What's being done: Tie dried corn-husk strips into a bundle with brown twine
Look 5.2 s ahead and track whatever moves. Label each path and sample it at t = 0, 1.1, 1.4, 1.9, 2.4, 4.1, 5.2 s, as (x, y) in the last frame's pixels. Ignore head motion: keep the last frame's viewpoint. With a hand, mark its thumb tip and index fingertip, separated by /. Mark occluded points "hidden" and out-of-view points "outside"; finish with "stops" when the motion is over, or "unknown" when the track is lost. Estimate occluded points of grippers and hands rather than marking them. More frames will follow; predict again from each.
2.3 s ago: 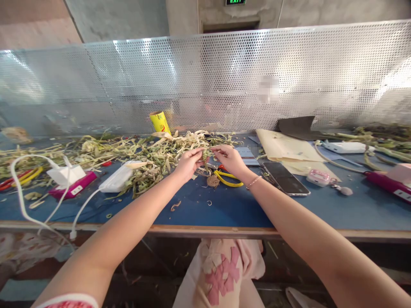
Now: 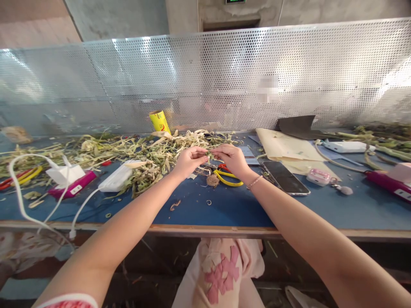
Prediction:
left hand: (210, 158)/(208, 153) (179, 147)/(168, 134) (187, 154)/(185, 143) (191, 155)/(191, 146) (193, 158)/(193, 150) (196, 156)/(196, 146) (199, 157)/(199, 148)
right hand: (216, 152)/(208, 154) (214, 160)/(208, 159) (214, 162)/(208, 162) (213, 164)/(207, 165) (212, 166)/(207, 167) unknown

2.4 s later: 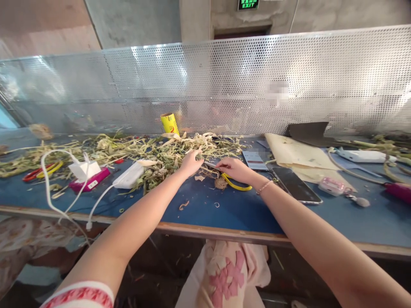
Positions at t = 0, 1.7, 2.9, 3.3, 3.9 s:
tuft of dried husk scraps: hidden hidden (196, 126) (203, 121) hidden
left hand: (201, 160)/(202, 152) (206, 157)/(206, 148) (209, 159)/(209, 150) stops

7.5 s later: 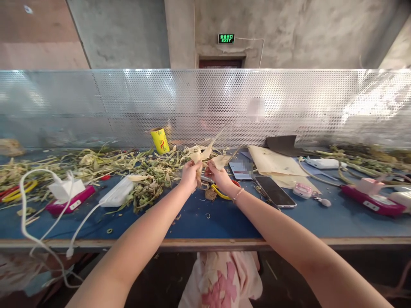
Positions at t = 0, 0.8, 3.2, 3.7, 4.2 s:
scissors with red and yellow handles: (220, 191) (220, 191) hidden hidden (214, 176)
pale dried corn husk: (207, 157) (194, 153) (187, 151) (188, 152) (173, 146)
left hand: (203, 160)/(199, 162) (192, 152)/(185, 155) (185, 153)/(174, 150) (189, 155)/(180, 151) (174, 152)/(164, 148)
right hand: (208, 163)/(208, 165) (204, 169)/(201, 171) unknown

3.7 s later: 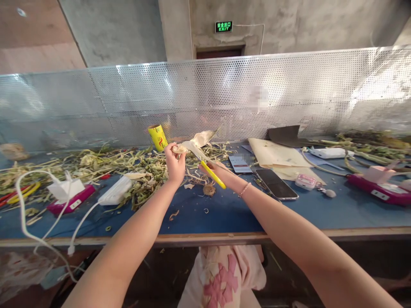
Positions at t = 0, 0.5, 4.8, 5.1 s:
scissors with red and yellow handles: hidden (213, 170) (215, 183) (215, 183)
pale dried corn husk: (184, 147) (169, 142) (201, 162) (198, 163)
left hand: (186, 150)/(176, 146) (170, 148)/(160, 144) (200, 160)/(198, 145) (199, 158)/(196, 148)

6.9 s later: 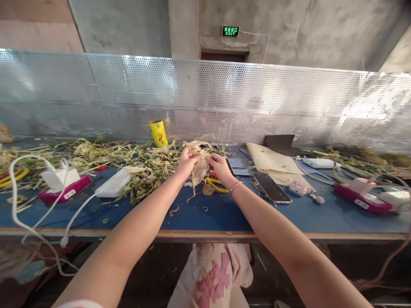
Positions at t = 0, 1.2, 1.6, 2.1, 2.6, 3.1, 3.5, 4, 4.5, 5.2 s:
scissors with red and yellow handles: (216, 183) (226, 171) (231, 171) stops
pale dried corn husk: (200, 167) (190, 166) (190, 171) (191, 172) (191, 173) (192, 173) (192, 173) (192, 173) (191, 169) (194, 167)
left hand: (202, 155)/(196, 150) (192, 162)/(194, 161) (193, 166)/(195, 167) (194, 167)/(197, 168) (195, 167)/(198, 169) (196, 167)/(199, 169) (196, 168)/(199, 170) (196, 168)/(198, 169) (193, 164)/(196, 166) (195, 163)/(197, 164)
right hand: (206, 157)/(208, 162) (219, 177)/(225, 171) (225, 176)/(230, 171) (225, 175)/(228, 172) (227, 174)/(229, 172) (227, 173)/(229, 173) (228, 173)/(230, 173) (227, 174)/(230, 174) (227, 177)/(233, 175) (224, 177)/(231, 174)

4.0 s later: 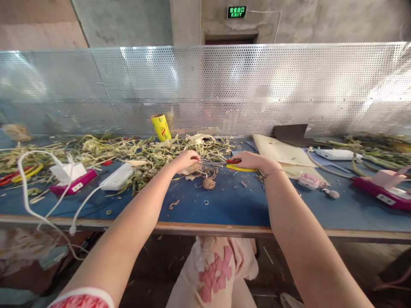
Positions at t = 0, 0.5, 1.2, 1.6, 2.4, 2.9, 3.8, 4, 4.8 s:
pale dried corn husk: (193, 167) (193, 162) (195, 161) (195, 160) (193, 159) (196, 158) (200, 158) (200, 159) (193, 151)
left hand: (197, 161)/(200, 163) (194, 158)/(197, 159) (196, 157)/(199, 158) (197, 156)/(199, 157) (195, 153)/(197, 156) (196, 154)/(199, 156) (202, 155)/(205, 159) (202, 155)/(205, 159) (192, 147)/(195, 149)

